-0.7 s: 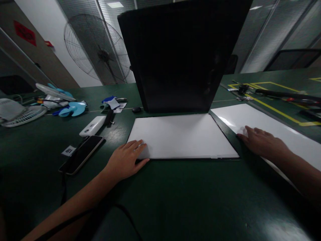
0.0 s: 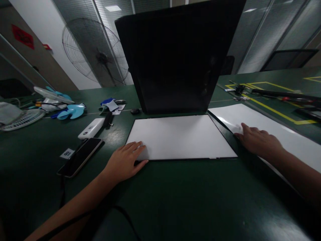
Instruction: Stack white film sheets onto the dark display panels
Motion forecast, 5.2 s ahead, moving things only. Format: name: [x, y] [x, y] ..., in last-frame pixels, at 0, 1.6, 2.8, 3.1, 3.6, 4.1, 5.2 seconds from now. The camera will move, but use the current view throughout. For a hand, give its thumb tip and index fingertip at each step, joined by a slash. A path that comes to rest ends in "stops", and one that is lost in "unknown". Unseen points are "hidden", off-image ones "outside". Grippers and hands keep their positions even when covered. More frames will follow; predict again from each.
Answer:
glossy white film sheet: [266, 135] [200, 108] [178, 142] [175, 141] [174, 138] stops
left hand: [146, 160]/[145, 147] [147, 160]/[145, 147] [143, 155]/[137, 145] [142, 153]/[134, 144] [142, 153]/[136, 142] [147, 160]/[139, 142] [147, 161]/[139, 141]
right hand: [236, 130]/[243, 126] [230, 147]/[222, 126] [221, 138]/[227, 131] [216, 140]/[220, 131] [216, 142]/[216, 125] [213, 161]/[207, 133] [213, 160]/[204, 139]

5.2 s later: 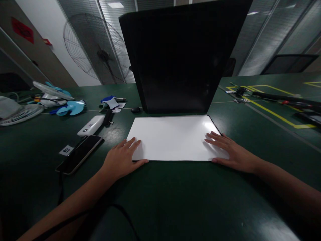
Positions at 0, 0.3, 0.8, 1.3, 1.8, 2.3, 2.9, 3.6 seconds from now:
dark display panel: hidden hidden hidden hidden hidden [174, 137] [174, 133] [174, 130]
glossy white film sheet: [174, 137] [174, 137] [174, 137] [174, 137] [174, 137] [174, 136] [174, 132] [174, 130]
left hand: [147, 160]/[140, 140] [147, 158]/[140, 141] [147, 161]/[139, 141] [147, 160]/[140, 141] [147, 160]/[139, 140] [146, 159]/[139, 140] [145, 151]/[141, 139] [145, 150]/[148, 141]
right hand: [213, 160]/[204, 140] [212, 161]/[203, 141] [213, 161]/[204, 140] [214, 160]/[208, 151] [214, 161]/[205, 150] [212, 159]/[205, 142] [210, 152]/[205, 144] [215, 153]/[204, 152]

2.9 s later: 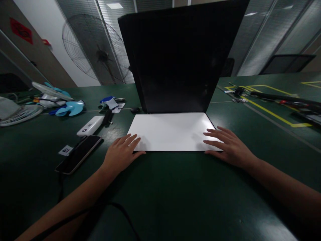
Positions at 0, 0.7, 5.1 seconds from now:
dark display panel: [173, 132] [172, 130] [217, 154]
glossy white film sheet: [173, 131] [172, 129] [277, 116]
left hand: [144, 151]/[140, 139] [144, 149]/[147, 141] [135, 141]/[136, 137]
right hand: [209, 151]/[203, 143] [213, 152]/[202, 150] [253, 209]/[230, 187]

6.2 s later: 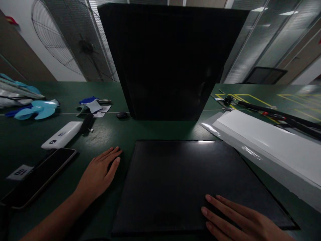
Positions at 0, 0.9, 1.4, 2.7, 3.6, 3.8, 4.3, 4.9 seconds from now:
dark display panel: [188, 179] [173, 171] [161, 147] stops
glossy white film sheet: [276, 142] [276, 142] [276, 142] [276, 142] [276, 142] [276, 142] [276, 142] [274, 153]
left hand: [120, 159]/[122, 152] [123, 163]/[122, 151] [125, 163]/[122, 151] [125, 166]/[123, 150] [124, 165]/[121, 149] [124, 166]/[124, 151] [131, 207]/[146, 183] [134, 188]/[143, 171]
right hand: outside/[207, 224] [202, 218]/[188, 204] [189, 175]/[197, 180] [191, 179]/[202, 185] [187, 188]/[184, 172] [192, 184]/[186, 169] [224, 141]/[225, 135] [227, 140]/[234, 131]

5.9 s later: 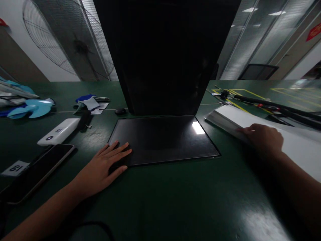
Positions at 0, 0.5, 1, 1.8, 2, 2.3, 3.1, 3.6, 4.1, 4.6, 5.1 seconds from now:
glossy white film sheet: [266, 134] [225, 98] [134, 144] [159, 139] [159, 139] [159, 139] [159, 139] [159, 139] [159, 139] [159, 139] hidden
translucent white film sheet: [268, 142] [268, 142] [268, 142] [257, 136] [256, 135] [253, 134] [221, 143] [199, 143] [186, 141] [173, 142] [164, 138]
left hand: [125, 167]/[131, 150] [125, 160]/[121, 143] [107, 149]/[111, 138] [119, 153]/[123, 144] [124, 161]/[125, 144] [125, 164]/[127, 144] [126, 164]/[128, 145] [126, 166]/[128, 144] [124, 164]/[128, 144] [125, 163]/[130, 148] [122, 157]/[119, 142]
right hand: [240, 128]/[247, 132] [248, 122]/[251, 116] [157, 168]/[152, 157] [214, 122]/[222, 118] [214, 123]/[218, 121] [214, 123]/[217, 121] [182, 149]/[183, 149] [171, 180]/[156, 169] [170, 168]/[167, 153] [171, 169]/[162, 155] [171, 164]/[164, 153]

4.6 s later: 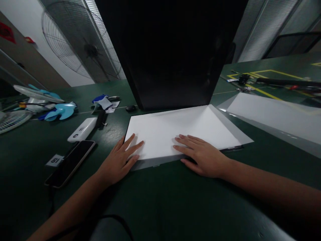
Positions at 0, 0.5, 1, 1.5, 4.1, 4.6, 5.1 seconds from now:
translucent white film sheet: [183, 135] [174, 132] stops
left hand: [138, 157]/[141, 142] [135, 151]/[132, 137] [140, 160]/[136, 139] [141, 159]/[137, 139] unknown

